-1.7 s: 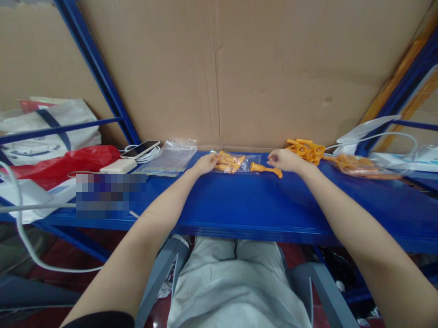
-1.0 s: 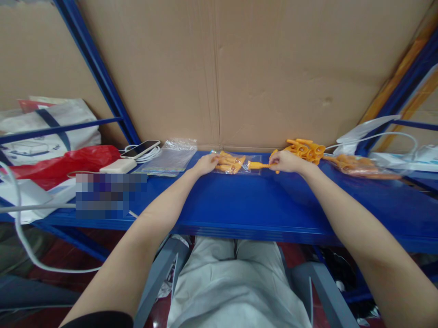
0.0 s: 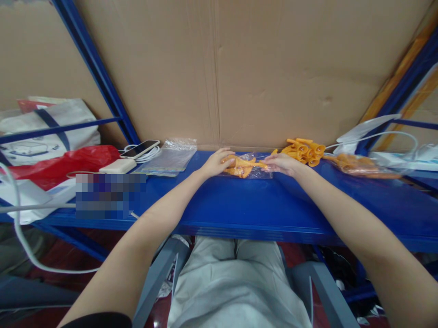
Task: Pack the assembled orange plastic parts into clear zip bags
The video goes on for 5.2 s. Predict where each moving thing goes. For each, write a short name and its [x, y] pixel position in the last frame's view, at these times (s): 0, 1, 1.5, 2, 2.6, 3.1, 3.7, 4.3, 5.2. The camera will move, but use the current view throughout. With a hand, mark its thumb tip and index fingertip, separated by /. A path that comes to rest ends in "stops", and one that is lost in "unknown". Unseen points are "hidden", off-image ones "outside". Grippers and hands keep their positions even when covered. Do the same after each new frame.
clear zip bag of orange parts: [245, 167] [242, 168] [235, 167] [237, 167] [237, 168] [242, 176] [241, 178] [240, 182] [241, 184]
left hand: [232, 160]/[235, 155] [230, 146]/[233, 147] [221, 152]/[217, 161] [224, 159]/[219, 160] [227, 154]/[225, 163] [223, 154]/[223, 159] [226, 160]/[224, 156] [227, 155]/[222, 156] [223, 163]/[224, 159]
right hand: [261, 163]/[263, 160] [249, 165]/[253, 159] [247, 164]/[254, 160] [255, 161]/[257, 166] [257, 161]/[257, 165] [262, 155]/[268, 165] [259, 160]/[260, 158] [255, 162]/[255, 161] [256, 165]/[255, 161]

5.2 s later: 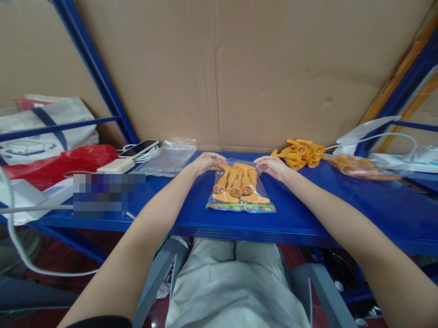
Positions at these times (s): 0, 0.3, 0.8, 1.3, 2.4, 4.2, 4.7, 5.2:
clear zip bag of orange parts: [240, 185] [240, 184] [239, 183] [238, 183] [242, 193] hidden hidden [372, 165]
left hand: [222, 164]/[223, 160] [220, 167]/[221, 164] [217, 165]/[219, 169] [216, 166]/[219, 170] [226, 160]/[231, 165] [217, 153]/[223, 156] stops
right hand: [255, 166]/[255, 162] [257, 167]/[257, 165] [262, 167]/[259, 170] [261, 169]/[259, 174] [248, 175]/[244, 175] unknown

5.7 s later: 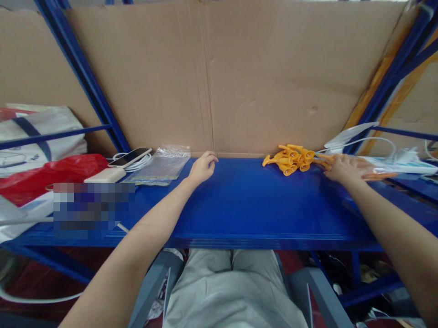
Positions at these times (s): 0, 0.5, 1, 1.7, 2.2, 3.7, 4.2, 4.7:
clear zip bag with colorful edge: [164, 166] [164, 166] [164, 166] [164, 166] [165, 166] [223, 166] stops
orange plastic horn-shaped part: hidden hidden hidden hidden hidden [278, 160] [275, 154] [261, 166]
left hand: [212, 162]/[218, 164] [212, 162]/[218, 164] [212, 170]/[217, 168] [188, 171]/[187, 166] [189, 170]/[185, 167] [212, 176]/[224, 176] [211, 174]/[220, 178] [211, 168]/[215, 162]
right hand: [324, 166]/[336, 156] [329, 165]/[333, 160] [315, 156]/[329, 148] [276, 159]/[273, 159] [272, 170]/[271, 169] [283, 161]/[285, 156] [280, 157]/[282, 152] [269, 165]/[264, 163]

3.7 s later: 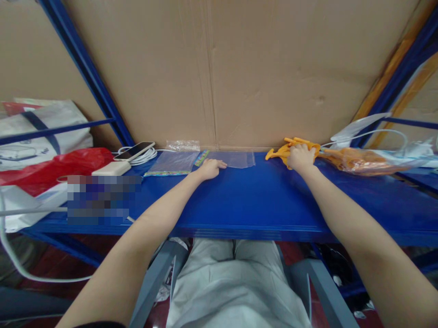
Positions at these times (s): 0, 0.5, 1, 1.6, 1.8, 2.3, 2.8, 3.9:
orange plastic horn-shaped part: [281, 154] [279, 147] [264, 160] [259, 161] [256, 162] [249, 164] stops
left hand: [214, 169]/[226, 169] [213, 167]/[222, 172] [214, 161]/[217, 156] [216, 163]/[216, 158] [215, 162]/[216, 158] [232, 169]/[241, 170] [228, 171]/[239, 162] [234, 171]/[249, 162]
right hand: [287, 155]/[289, 150] [284, 150]/[286, 145] [272, 158]/[267, 156] [267, 161]/[263, 158] [264, 163]/[261, 158] [256, 165]/[255, 160] [251, 165]/[253, 161] [249, 167]/[247, 162]

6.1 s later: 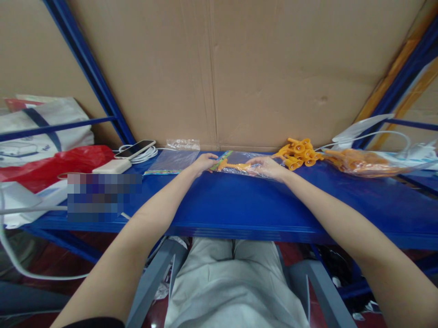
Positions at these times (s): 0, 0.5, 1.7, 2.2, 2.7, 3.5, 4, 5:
clear zip bag with colorful edge: [246, 165] [244, 165] [231, 162] [231, 162] [235, 167] [239, 170] [246, 172] [244, 168]
orange plastic horn-shaped part: [234, 167] [231, 167] [219, 166] [219, 166] [222, 168] [225, 173] [228, 173] [235, 174]
orange plastic horn-shaped part: hidden hidden [284, 154] [269, 156] [259, 160] [248, 166] [243, 165] [236, 161]
left hand: [219, 163]/[219, 158] [222, 161]/[221, 154] [208, 161]/[206, 154] [207, 161]/[206, 154] [213, 162]/[212, 153] [221, 161]/[222, 157] unknown
right hand: [247, 171]/[244, 167] [246, 171]/[242, 165] [282, 163]/[288, 161] [275, 155]/[278, 156] [264, 160]/[267, 160] [254, 166]/[255, 165] [249, 165]/[251, 164] [254, 164]/[252, 162]

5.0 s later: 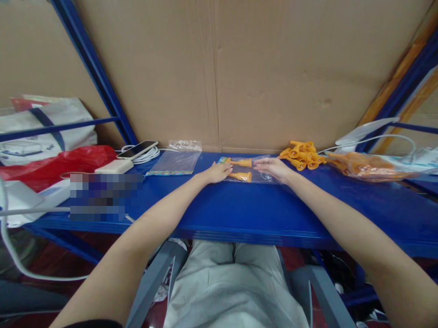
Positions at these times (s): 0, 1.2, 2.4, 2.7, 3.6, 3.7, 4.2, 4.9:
clear zip bag with colorful edge: [246, 170] [232, 163] [236, 174] [240, 176] [241, 173] stops
orange plastic horn-shaped part: [237, 176] [219, 170] [221, 179] [225, 181] [231, 179] stops
orange plastic horn-shaped part: [238, 163] [221, 159] [225, 166] [231, 168] stops
orange plastic horn-shaped part: hidden [280, 164] [255, 168] [253, 169] [243, 166] [243, 166] [241, 166] [239, 165]
left hand: [231, 169]/[234, 166] [212, 165]/[216, 165] [220, 166]/[228, 167] [223, 165]/[231, 160] [221, 159]/[227, 151] [221, 160]/[227, 151] [224, 167]/[229, 168] [225, 168]/[229, 168]
right hand: [256, 166]/[254, 164] [286, 167]/[277, 161] [260, 168]/[260, 170] [259, 170]/[259, 172] [253, 168]/[257, 167] [254, 168]/[256, 167] [253, 171]/[246, 168] [252, 172]/[243, 167]

